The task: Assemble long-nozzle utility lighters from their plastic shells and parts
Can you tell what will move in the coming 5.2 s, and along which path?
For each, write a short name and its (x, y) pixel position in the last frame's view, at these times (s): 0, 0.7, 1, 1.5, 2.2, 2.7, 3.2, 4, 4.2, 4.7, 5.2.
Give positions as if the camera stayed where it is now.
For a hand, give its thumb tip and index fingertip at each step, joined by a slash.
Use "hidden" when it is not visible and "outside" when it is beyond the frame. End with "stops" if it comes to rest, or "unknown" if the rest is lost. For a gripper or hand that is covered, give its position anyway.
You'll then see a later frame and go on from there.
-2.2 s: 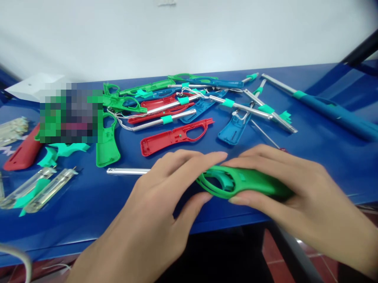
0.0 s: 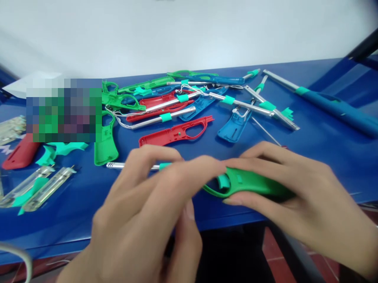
green lighter body with metal nozzle: (216, 189) (212, 186) (211, 186) (212, 183) (217, 180) (226, 169) (247, 138) (224, 159) (220, 160) (219, 157) hidden
green plastic shell half: (245, 180) (241, 183) (238, 183) (241, 182) (239, 175) (254, 164) hidden (250, 237) (243, 235) hidden hidden
left hand: (178, 191)/(215, 163) (190, 184)/(213, 171) (197, 185)/(210, 170) (193, 180)/(212, 166) (207, 166)/(215, 172) (214, 167)/(229, 153) unknown
right hand: (218, 194)/(212, 167) (228, 194)/(217, 170) (228, 200)/(216, 172) (230, 188)/(219, 166) (234, 180)/(229, 176) (238, 171)/(245, 176) unknown

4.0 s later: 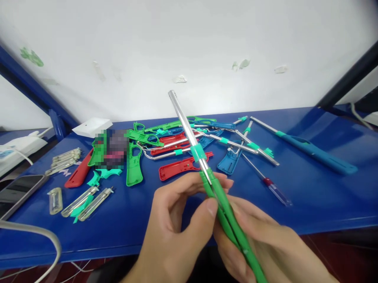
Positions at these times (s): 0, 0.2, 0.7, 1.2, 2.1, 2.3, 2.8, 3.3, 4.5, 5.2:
green lighter body with metal nozzle: (216, 186) (214, 186) (213, 184) (217, 194) (190, 179) (191, 186) (192, 194) (191, 190) (184, 189) (182, 192)
green plastic shell half: (229, 228) (226, 228) (226, 228) (232, 231) (226, 212) (229, 215) (232, 217) (225, 215) (220, 209) (220, 214)
left hand: (219, 193)/(228, 187) (218, 197)/(231, 189) (227, 199)/(233, 188) (230, 211)/(234, 206) (211, 193)/(214, 181) (215, 200)/(215, 195) (229, 217)/(220, 204) (240, 223)/(233, 195) (207, 202)/(212, 193) (210, 203)/(209, 190)
right hand: (226, 203)/(205, 218) (227, 206)/(193, 195) (223, 202)/(196, 197) unknown

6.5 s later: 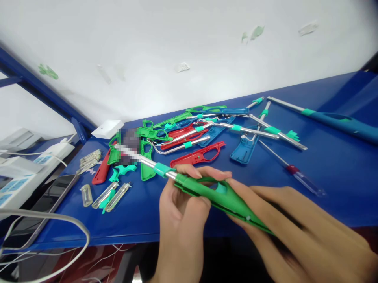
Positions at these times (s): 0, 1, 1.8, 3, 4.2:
green lighter body with metal nozzle: (192, 189) (203, 188) (205, 189) (235, 209) (218, 210)
green plastic shell half: (230, 200) (240, 185) (240, 185) (274, 199) (261, 206)
left hand: (210, 189)/(199, 180) (233, 190)/(229, 175) (251, 196)/(239, 182) (276, 212)/(271, 207) (257, 209)/(261, 212)
right hand: (245, 215)/(228, 190) (270, 222)/(238, 203) (264, 206)/(244, 189) unknown

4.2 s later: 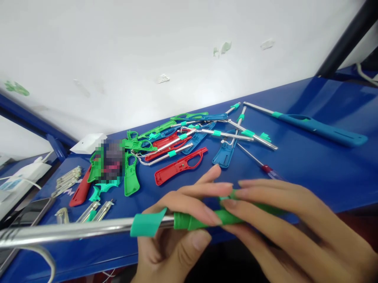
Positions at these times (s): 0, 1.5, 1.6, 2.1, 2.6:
green lighter body with metal nozzle: (189, 225) (197, 193) (198, 193) (193, 193) (198, 186)
green plastic shell half: (227, 215) (211, 204) (214, 205) (222, 202) (219, 230)
left hand: (219, 220)/(219, 225) (182, 204)/(200, 200) (179, 208)/(202, 201) (180, 210)/(203, 190) (162, 222)/(192, 207)
right hand: (240, 217)/(220, 208) (199, 185)/(208, 205) (198, 189)/(203, 201) (198, 193)/(200, 205) (201, 179)/(212, 194)

